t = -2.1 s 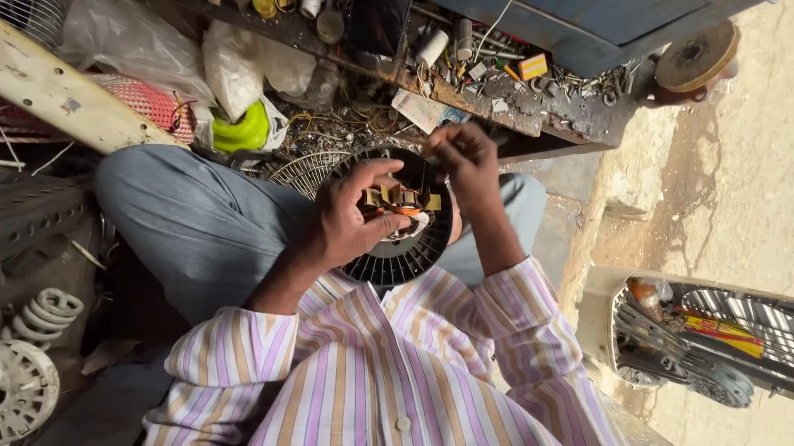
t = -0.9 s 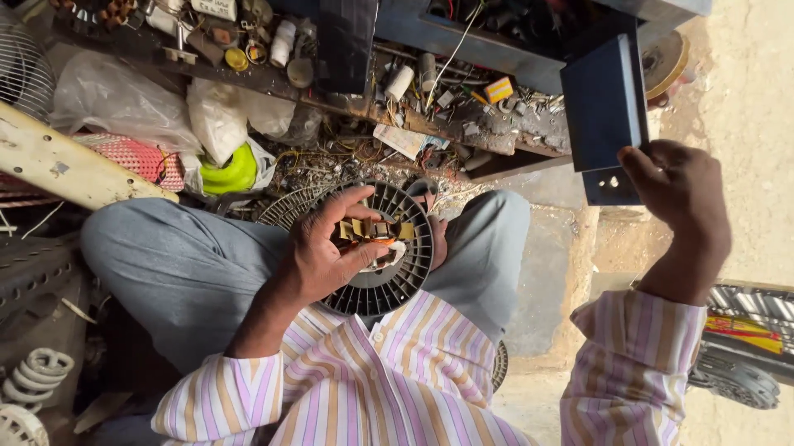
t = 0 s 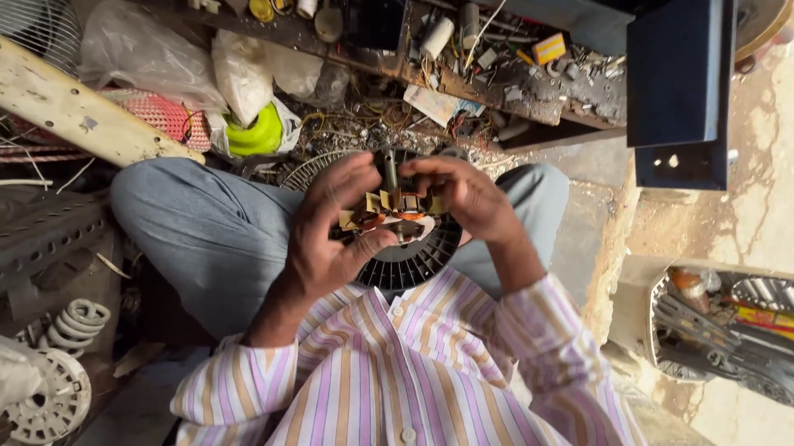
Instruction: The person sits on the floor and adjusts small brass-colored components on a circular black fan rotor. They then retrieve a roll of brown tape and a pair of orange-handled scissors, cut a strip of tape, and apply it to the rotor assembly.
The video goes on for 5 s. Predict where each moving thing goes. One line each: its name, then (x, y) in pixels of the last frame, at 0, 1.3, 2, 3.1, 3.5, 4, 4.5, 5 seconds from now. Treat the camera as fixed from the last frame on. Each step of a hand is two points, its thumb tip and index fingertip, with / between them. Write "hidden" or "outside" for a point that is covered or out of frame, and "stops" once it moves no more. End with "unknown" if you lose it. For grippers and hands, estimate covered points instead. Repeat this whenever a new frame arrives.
round black fan motor assembly: (391, 221) (374, 228) stops
left hand: (399, 239)/(382, 176) (415, 230)/(419, 209) (401, 214)/(395, 207) (390, 198)/(391, 195) (413, 172)/(401, 156) (401, 187)/(394, 183) (415, 226)/(399, 231) (382, 185)/(383, 181)
right hand: (450, 185)/(423, 160) (456, 186)/(456, 177) (442, 162)/(445, 155) (438, 257)/(438, 250) (417, 157)/(423, 156) (418, 158)/(415, 142) (450, 174)/(452, 165) (428, 259)/(425, 248)

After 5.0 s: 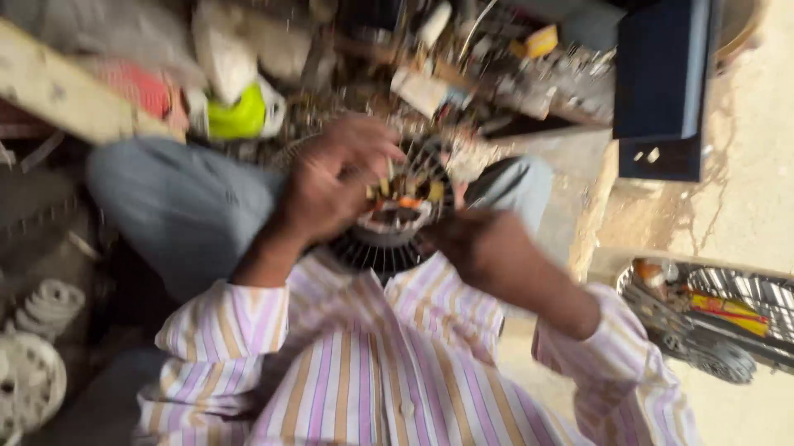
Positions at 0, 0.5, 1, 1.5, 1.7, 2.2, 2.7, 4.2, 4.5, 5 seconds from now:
left hand: (385, 176)/(385, 172) (403, 183)/(392, 160) (415, 224)/(406, 226) (393, 168)/(391, 166) (423, 218)/(413, 215) (397, 188)/(393, 178) (395, 168)/(386, 160) (407, 202)/(411, 195) (404, 155)/(397, 141) (412, 219)/(405, 216)
right hand: (427, 249)/(424, 238) (408, 140)/(410, 133) (449, 189)/(446, 179) (429, 250)/(435, 253) (449, 165)/(445, 160) (436, 238)/(440, 232) (422, 191)/(422, 184) (448, 226)/(447, 218) (420, 129)/(422, 121) (437, 165)/(437, 157)

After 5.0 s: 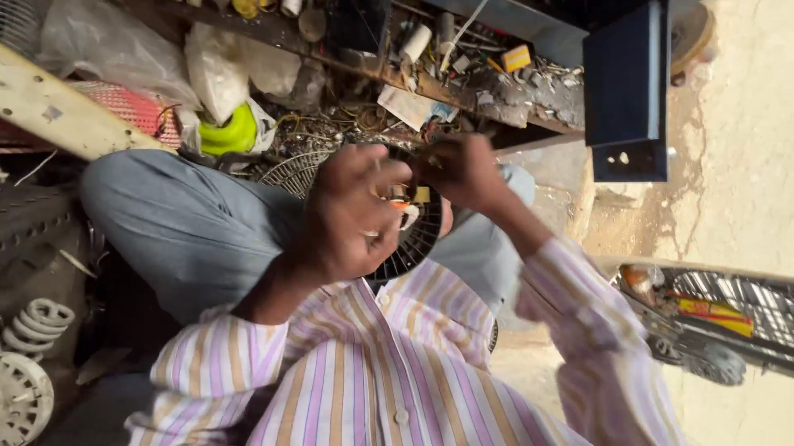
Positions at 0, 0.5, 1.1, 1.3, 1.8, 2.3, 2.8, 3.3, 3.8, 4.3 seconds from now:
left hand: (403, 222)/(396, 220) (378, 207)/(382, 199) (383, 196)/(379, 191) (400, 222)/(393, 224) (387, 212)/(394, 203) (382, 188)/(366, 183) (391, 152)/(382, 144) (402, 219)/(406, 200) (385, 211)/(391, 203) (395, 198)/(386, 197)
right hand: (425, 174)/(425, 167) (427, 245)/(423, 238) (421, 236)/(417, 234) (419, 181)/(415, 174) (436, 230)/(432, 227) (409, 230)/(408, 218) (409, 135)/(413, 130) (418, 173)/(417, 162) (437, 242)/(426, 234) (403, 158)/(404, 148)

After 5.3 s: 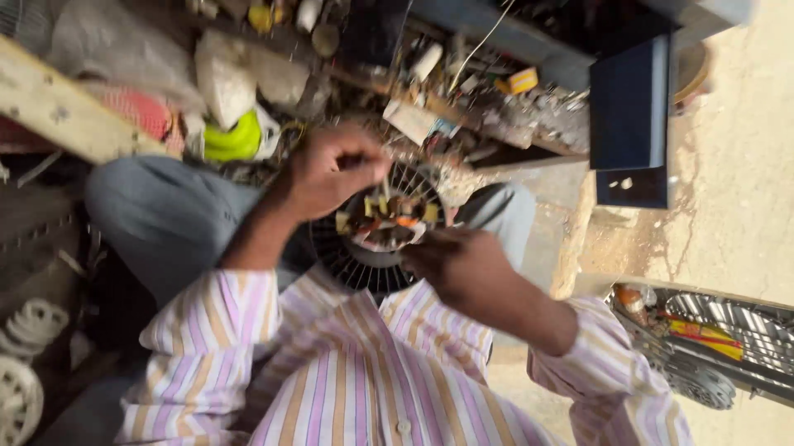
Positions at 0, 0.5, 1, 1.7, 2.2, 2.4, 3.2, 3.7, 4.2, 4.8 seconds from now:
left hand: (385, 201)/(387, 195) (411, 175)/(392, 168) (413, 182)/(406, 182) (402, 190)/(399, 190) (403, 235)/(398, 228) (401, 183)/(394, 174) (399, 179)/(385, 171) (408, 185)/(403, 185) (404, 241)/(404, 221) (392, 193)/(381, 188)
right hand: (418, 255)/(417, 249) (421, 171)/(425, 166) (421, 158)/(425, 152) (411, 162)/(410, 152) (434, 198)/(432, 190) (418, 151)/(418, 142) (412, 184)/(422, 175) (413, 160)/(414, 148) (436, 233)/(435, 224) (405, 226)/(428, 209)

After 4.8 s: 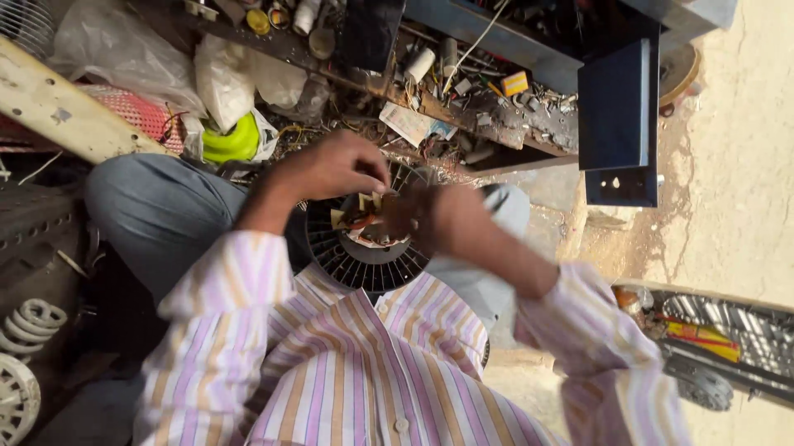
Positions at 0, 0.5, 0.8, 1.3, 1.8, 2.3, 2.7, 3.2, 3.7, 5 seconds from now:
left hand: (391, 191)/(380, 187) (395, 165)/(390, 159) (387, 200)/(383, 193) (403, 178)/(385, 169) (402, 182)/(398, 186) (402, 228)/(402, 220) (389, 189)/(379, 184) (406, 192)/(400, 187) (401, 241)/(403, 229) (394, 216)/(398, 195)
right hand: (404, 224)/(426, 207) (405, 155)/(406, 142) (414, 257)/(411, 250) (410, 176)/(410, 171) (417, 153)/(416, 145) (441, 198)/(439, 192) (409, 212)/(414, 202) (413, 154)/(419, 148) (432, 207)/(436, 198) (449, 227)/(449, 215)

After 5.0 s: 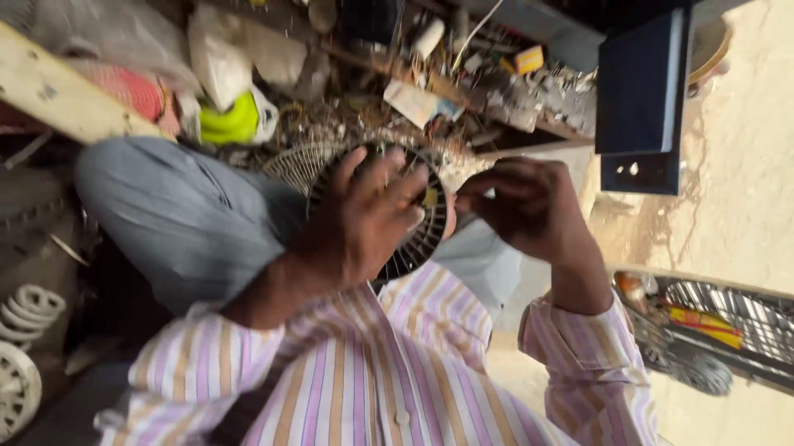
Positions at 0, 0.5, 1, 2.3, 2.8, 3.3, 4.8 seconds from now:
left hand: (403, 210)/(407, 188) (406, 213)/(398, 210) (408, 202)/(409, 191) (390, 183)/(392, 171) (396, 175)/(385, 168) (403, 157)/(393, 143) (400, 184)/(387, 173)
right hand: (459, 220)/(460, 209) (420, 168)/(416, 163) (447, 227)/(440, 220) (447, 224)/(441, 223) (407, 213)/(422, 194) (418, 131)/(417, 127) (414, 221)/(421, 205)

